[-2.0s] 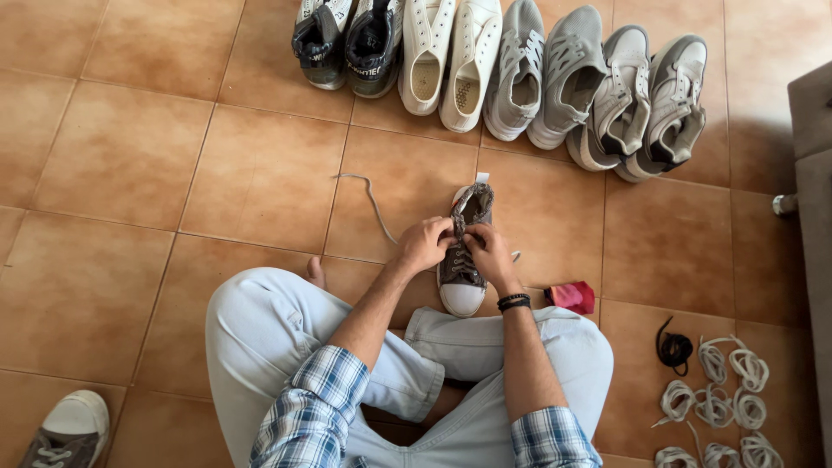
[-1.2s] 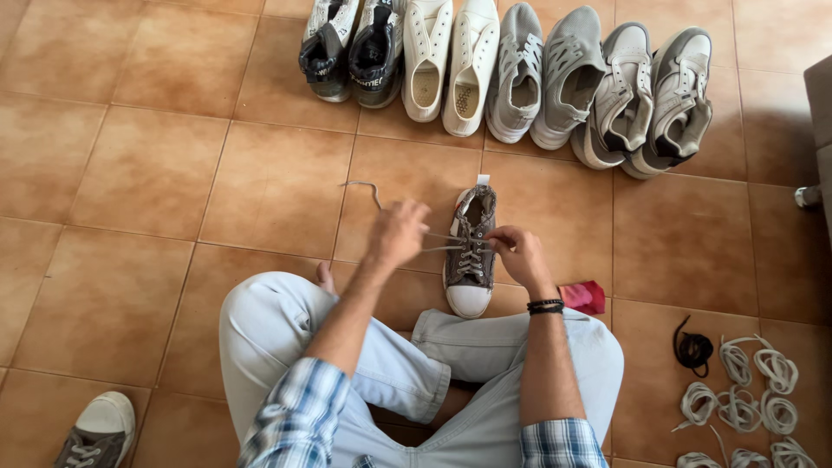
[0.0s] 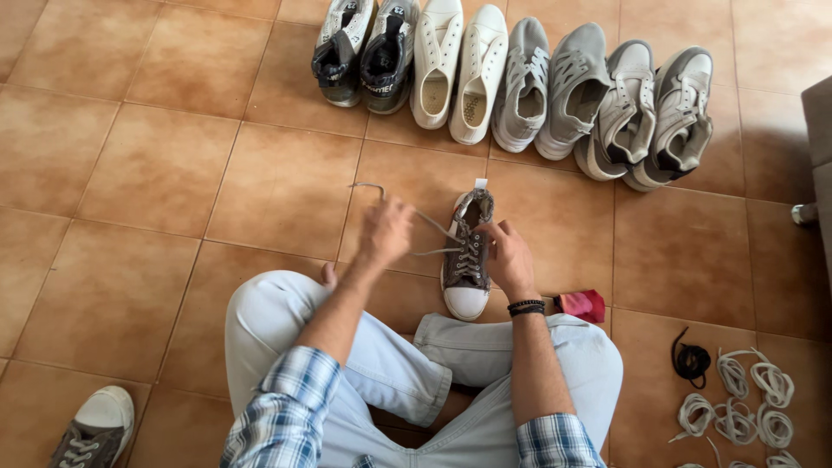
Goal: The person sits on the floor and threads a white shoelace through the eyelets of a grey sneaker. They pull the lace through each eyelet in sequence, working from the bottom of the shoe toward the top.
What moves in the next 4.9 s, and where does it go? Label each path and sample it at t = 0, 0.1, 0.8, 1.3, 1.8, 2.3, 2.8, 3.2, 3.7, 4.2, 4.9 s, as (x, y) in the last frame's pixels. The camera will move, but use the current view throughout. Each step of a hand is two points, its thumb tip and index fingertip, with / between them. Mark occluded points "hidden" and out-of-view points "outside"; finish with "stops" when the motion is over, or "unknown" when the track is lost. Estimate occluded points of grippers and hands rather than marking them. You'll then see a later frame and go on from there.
grey sneaker with white toe cap: (467, 257) (463, 257) (461, 257) (461, 256) (464, 256) (462, 252) (458, 237) (459, 224) (458, 220) (453, 217) (462, 222)
left hand: (411, 223)/(411, 218) (441, 247)/(435, 239) (449, 255)/(442, 252) (451, 254)/(443, 251) (439, 241)/(448, 243) (415, 252)/(398, 266) (454, 235)/(447, 223) (453, 239)/(446, 233) (448, 235)/(446, 226) (451, 232)/(450, 226) (447, 228)/(435, 220)
right hand: (493, 246)/(479, 230) (489, 244)/(480, 232) (471, 252)/(475, 251) (473, 248)/(476, 245) (471, 251)/(473, 247) (470, 247)/(476, 248) (473, 248)/(472, 245) (481, 236)/(469, 212) (479, 249)/(471, 239) (469, 251)/(475, 238) (483, 221)/(479, 213)

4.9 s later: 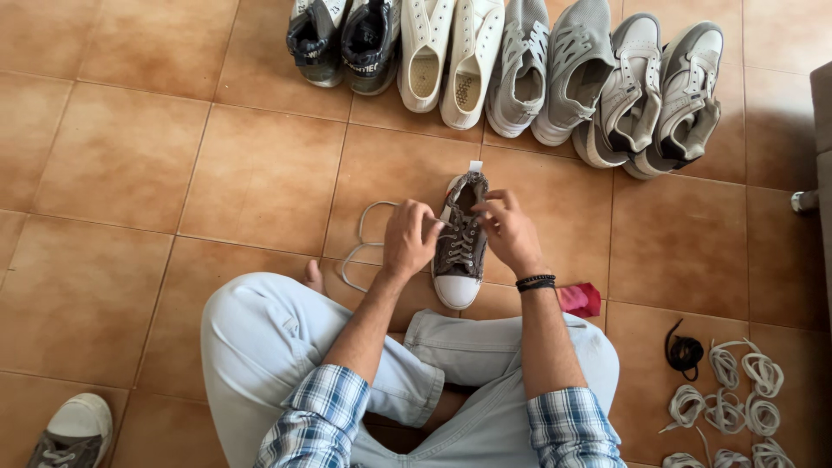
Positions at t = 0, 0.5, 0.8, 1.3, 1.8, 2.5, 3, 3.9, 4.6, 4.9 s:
grey sneaker with white toe cap: (460, 244) (464, 290) (464, 290) (464, 290) (464, 290) (464, 290) (464, 290) (468, 253) stops
white shoelace: (455, 234) (454, 239) (441, 238) (422, 243) (470, 232) (497, 243) (499, 253) (467, 234) (477, 240) (477, 241)
left hand: (441, 225)/(429, 216) (439, 241)/(437, 247) (427, 242)/(427, 250) (397, 261)/(398, 240) (457, 240)/(464, 232) (490, 247)/(498, 248) (497, 262)/(504, 256) (459, 226)/(463, 221) (470, 240)/(477, 236) (473, 239)/(476, 234)
right hand: (479, 219)/(475, 211) (489, 239)/(488, 230) (451, 258)/(456, 239) (438, 253)/(441, 250) (488, 221)/(492, 223) (511, 231)/(526, 239) (501, 252)/(523, 258) (491, 245)/(479, 222) (496, 237)/(487, 227) (495, 236)/(491, 224)

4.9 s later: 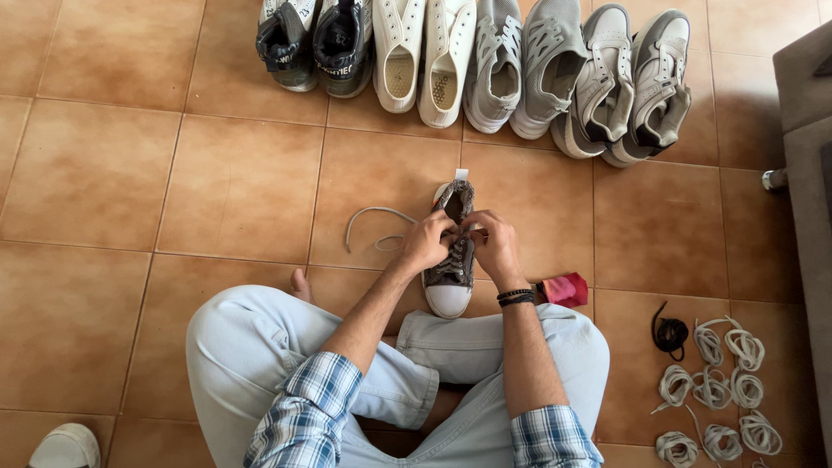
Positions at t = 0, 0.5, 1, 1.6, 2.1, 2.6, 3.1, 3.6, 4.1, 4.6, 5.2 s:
grey sneaker with white toe cap: (454, 252) (453, 258) (472, 264) (470, 258) (470, 261) (468, 258) stops
right hand: (474, 232)/(469, 220) (466, 241)/(474, 238) (557, 241)/(563, 235) (492, 239)/(492, 239) (478, 242)/(491, 242) (502, 242)/(506, 236) (491, 241)/(491, 243) (480, 245)/(489, 244) (488, 247)/(487, 242) (493, 238)/(494, 243) (474, 252)/(484, 249)

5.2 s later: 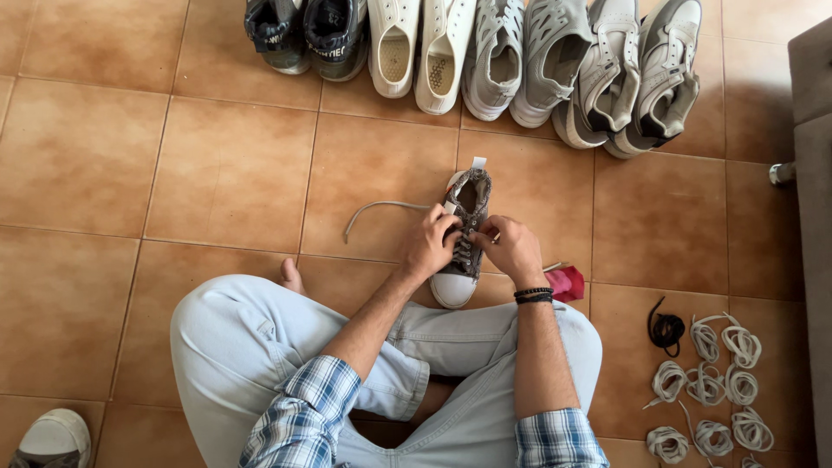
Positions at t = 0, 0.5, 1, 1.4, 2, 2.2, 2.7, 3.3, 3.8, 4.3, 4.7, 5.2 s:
grey sneaker with white toe cap: (464, 242) (463, 243) (465, 243) (465, 239) (460, 240) (460, 242) (458, 245) (453, 248) (448, 249) (444, 252) (441, 252) (448, 252)
white shoelace: (465, 234) (464, 236) (464, 234) (464, 233) (460, 232) (459, 233) (456, 236) (454, 236) (448, 238) stops
left hand: (460, 233)/(458, 224) (460, 235)/(461, 227) (457, 236)/(453, 229) (457, 234)/(456, 227) (448, 220)/(449, 209) (450, 223)/(448, 211) (443, 228)/(435, 224) (437, 242)/(460, 202) (442, 238)/(446, 222) (442, 238)/(448, 216) stops
right hand: (473, 237)/(485, 234) (476, 239)/(484, 235) (472, 235)/(483, 233) (474, 235)/(482, 234) (474, 233)/(486, 230) (476, 233)/(486, 231) (472, 234)/(480, 236) (460, 246)/(460, 211) (454, 245)/(456, 241) (448, 246)/(448, 241) (448, 248)/(442, 241) (446, 239)/(451, 235)

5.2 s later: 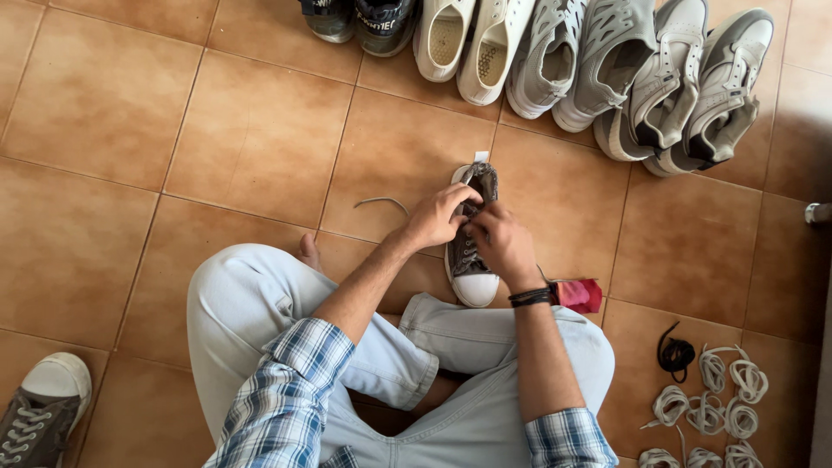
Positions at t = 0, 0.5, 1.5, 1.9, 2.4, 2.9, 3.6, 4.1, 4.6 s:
grey sneaker with white toe cap: (468, 241) (473, 238) (476, 236) (476, 235) (473, 236) (473, 238) (467, 236) (472, 239) (485, 240)
white shoelace: (465, 227) (474, 229) (472, 232) (472, 232) (472, 232) (472, 232) (467, 234) (472, 234) (495, 233)
left hand: (462, 220)/(475, 199) (459, 235)/(467, 222) (463, 230)/(465, 223) (463, 232)/(466, 223) (463, 235)/(466, 223) (462, 235)/(465, 226) (456, 239)/(458, 231) (470, 233)/(470, 227) (481, 236)/(471, 224)
right hand: (468, 228)/(473, 224) (487, 228)/(486, 217) (489, 240)/(478, 232) (484, 238)/(478, 232) (484, 233)/(478, 230) (479, 238)/(476, 232) (469, 242)/(473, 234) (482, 243)/(479, 239) (505, 249)/(503, 241)

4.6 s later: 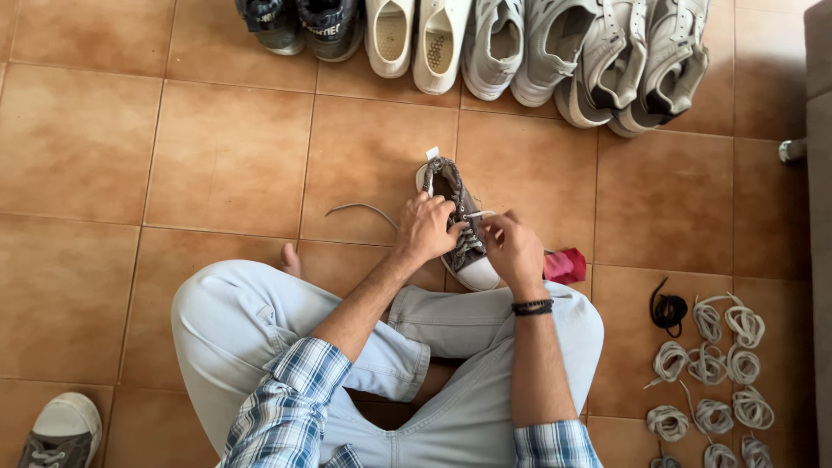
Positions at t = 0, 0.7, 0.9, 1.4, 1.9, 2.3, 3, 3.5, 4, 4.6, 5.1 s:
white shoelace: (472, 218) (465, 218) (465, 218) (461, 218) (456, 219) (454, 220) (457, 223) (460, 219) stops
left hand: (461, 223)/(450, 213) (459, 213)/(455, 210) (462, 211)/(459, 209) (454, 211)/(457, 210) (435, 202)/(442, 184) (441, 219)/(448, 210) (450, 227)/(446, 217) (455, 218)/(447, 216) (453, 215)/(441, 215) (452, 219)/(448, 209) (442, 211)/(439, 211)
right hand: (484, 233)/(481, 226) (479, 228)/(471, 220) (476, 227)/(470, 220) (481, 232)/(471, 227) (477, 233)/(475, 226) stops

